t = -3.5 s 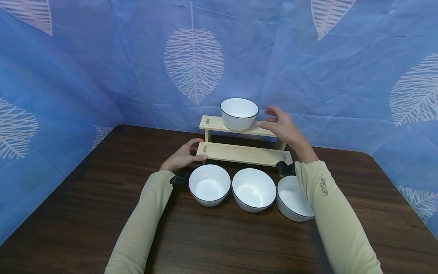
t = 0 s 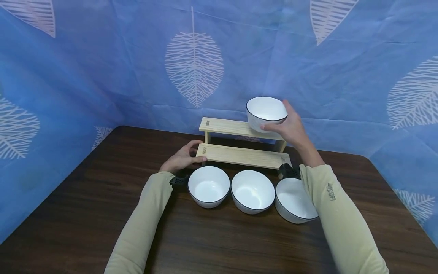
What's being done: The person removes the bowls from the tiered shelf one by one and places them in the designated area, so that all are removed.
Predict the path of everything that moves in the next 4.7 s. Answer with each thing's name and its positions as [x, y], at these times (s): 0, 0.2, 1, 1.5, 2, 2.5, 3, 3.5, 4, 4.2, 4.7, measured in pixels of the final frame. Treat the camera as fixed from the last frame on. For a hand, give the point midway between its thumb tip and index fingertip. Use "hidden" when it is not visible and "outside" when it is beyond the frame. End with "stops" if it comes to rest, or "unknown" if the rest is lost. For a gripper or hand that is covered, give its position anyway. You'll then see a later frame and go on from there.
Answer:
white bowl with dark rim: [266, 114] [271, 116] [282, 122] [289, 125] [299, 131] [310, 138] [320, 146] [329, 154] [335, 161] [337, 164] [340, 171]
right hand: [277, 111] [280, 114] [294, 119] [302, 123] [311, 129] [322, 136] [332, 143] [343, 152] [349, 158] [351, 161] [353, 169]

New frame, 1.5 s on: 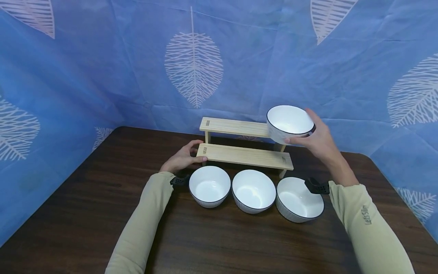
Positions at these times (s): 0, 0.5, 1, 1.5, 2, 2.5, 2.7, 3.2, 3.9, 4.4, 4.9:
white bowl with dark rim: [289, 124] [299, 130] [311, 137] [320, 145] [329, 153] [336, 160] [338, 163] [340, 170] [345, 183] [345, 191] [346, 198]
right hand: [302, 122] [311, 128] [322, 135] [333, 142] [343, 151] [350, 157] [352, 160] [354, 168] [360, 179] [361, 184] [360, 193]

